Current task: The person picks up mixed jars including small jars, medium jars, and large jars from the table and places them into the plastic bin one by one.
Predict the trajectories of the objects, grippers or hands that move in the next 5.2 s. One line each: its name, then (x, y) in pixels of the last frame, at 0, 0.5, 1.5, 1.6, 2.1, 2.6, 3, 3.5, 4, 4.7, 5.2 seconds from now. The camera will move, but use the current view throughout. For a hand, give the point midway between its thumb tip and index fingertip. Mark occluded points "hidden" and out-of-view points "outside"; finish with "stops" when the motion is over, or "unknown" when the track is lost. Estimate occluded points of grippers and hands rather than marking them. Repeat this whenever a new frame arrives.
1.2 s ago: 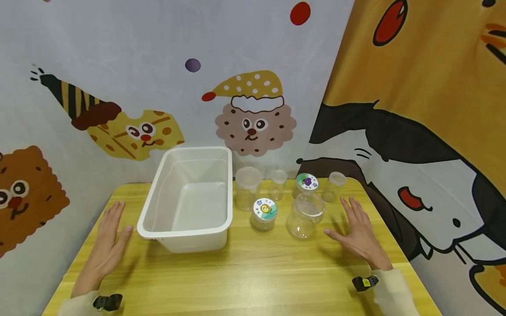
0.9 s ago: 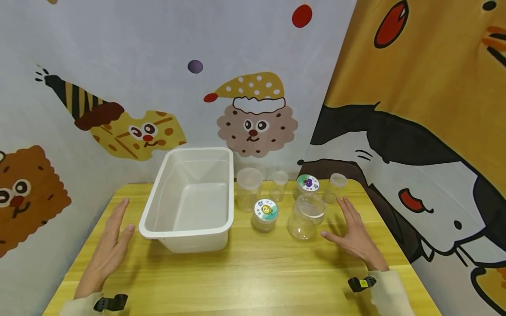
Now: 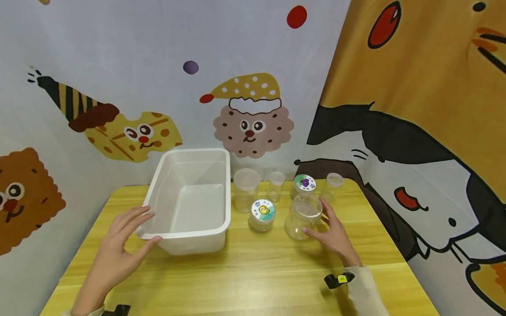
large clear plastic jar: (303, 218) (303, 218) (302, 217) (303, 217) (303, 214) (301, 206) (296, 199) (288, 191) (281, 188) (261, 177) (245, 170)
left hand: (157, 230) (172, 237) (175, 239) stops
right hand: (314, 215) (310, 214) (309, 214) (309, 214) (310, 210) (307, 204) (301, 197) (292, 190) (286, 187) (266, 175) (247, 169)

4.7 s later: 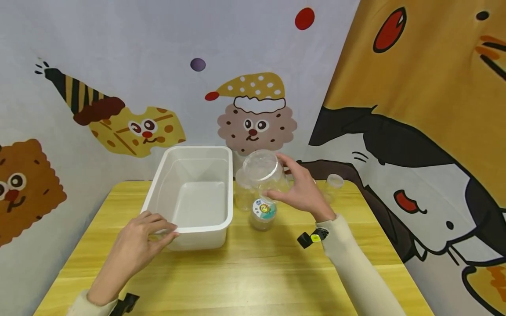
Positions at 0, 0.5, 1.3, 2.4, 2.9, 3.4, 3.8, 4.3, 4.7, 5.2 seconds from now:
large clear plastic jar: (264, 175) (249, 168) (206, 170) (196, 216) stops
right hand: (270, 173) (251, 166) (208, 168) (203, 176) (219, 174) (239, 176) (255, 181) (269, 190) (273, 197) (270, 206)

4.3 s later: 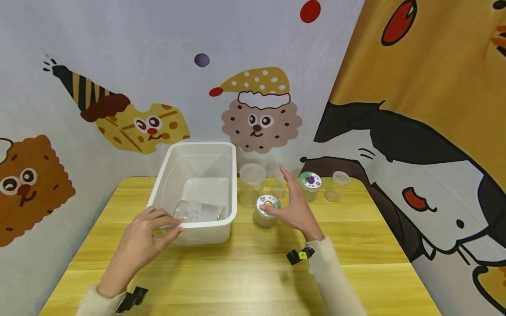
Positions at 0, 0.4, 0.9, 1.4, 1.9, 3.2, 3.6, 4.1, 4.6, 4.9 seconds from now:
short jar with yellow cartoon lid: (267, 212) (267, 212) (267, 212) (267, 211) (266, 211) (267, 210) (267, 208) (262, 206) (257, 198) (255, 192)
right hand: (273, 187) (277, 194) (274, 203) (270, 207) (271, 207) (271, 207) (269, 205) (264, 203) (260, 195) (256, 187)

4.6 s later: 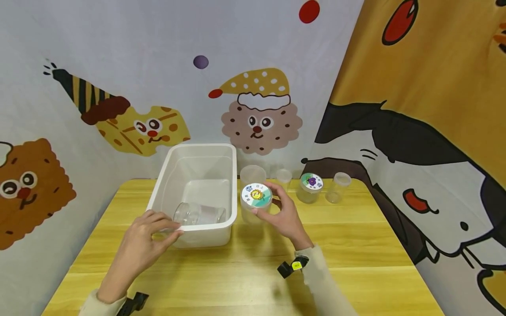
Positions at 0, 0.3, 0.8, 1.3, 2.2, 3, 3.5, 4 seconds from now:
short jar with yellow cartoon lid: (256, 201) (253, 195) (244, 182) (228, 172) (212, 167) (206, 182) stops
right hand: (260, 197) (256, 189) (242, 176) (225, 170) (206, 165) (202, 175) (206, 168) (220, 159)

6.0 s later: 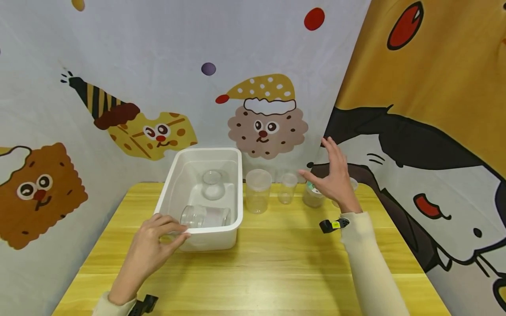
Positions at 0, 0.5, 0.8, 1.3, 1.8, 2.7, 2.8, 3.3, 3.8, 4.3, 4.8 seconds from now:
small clear plastic jar: (351, 186) (351, 186) (351, 186) (351, 186) (351, 186) (344, 193) (345, 193) (345, 192) (348, 191) (348, 188) (342, 182)
right hand: (314, 156) (331, 163) (339, 166) (348, 174) (351, 179) (352, 188) (352, 189) (353, 188) (356, 187) (357, 183) (351, 177)

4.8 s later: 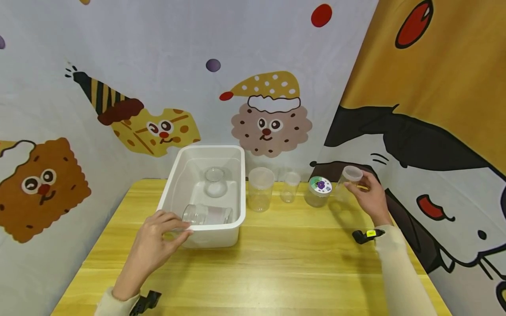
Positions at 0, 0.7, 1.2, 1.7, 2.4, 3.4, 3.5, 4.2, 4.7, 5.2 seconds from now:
small clear plastic jar: (347, 183) (342, 176) (335, 172) (328, 170) (314, 167) (285, 166) (282, 166) (261, 166) (248, 165) (229, 162)
right hand: (354, 177) (348, 170) (341, 166) (332, 164) (318, 162) (287, 160) (283, 161) (262, 160) (245, 160) (225, 159)

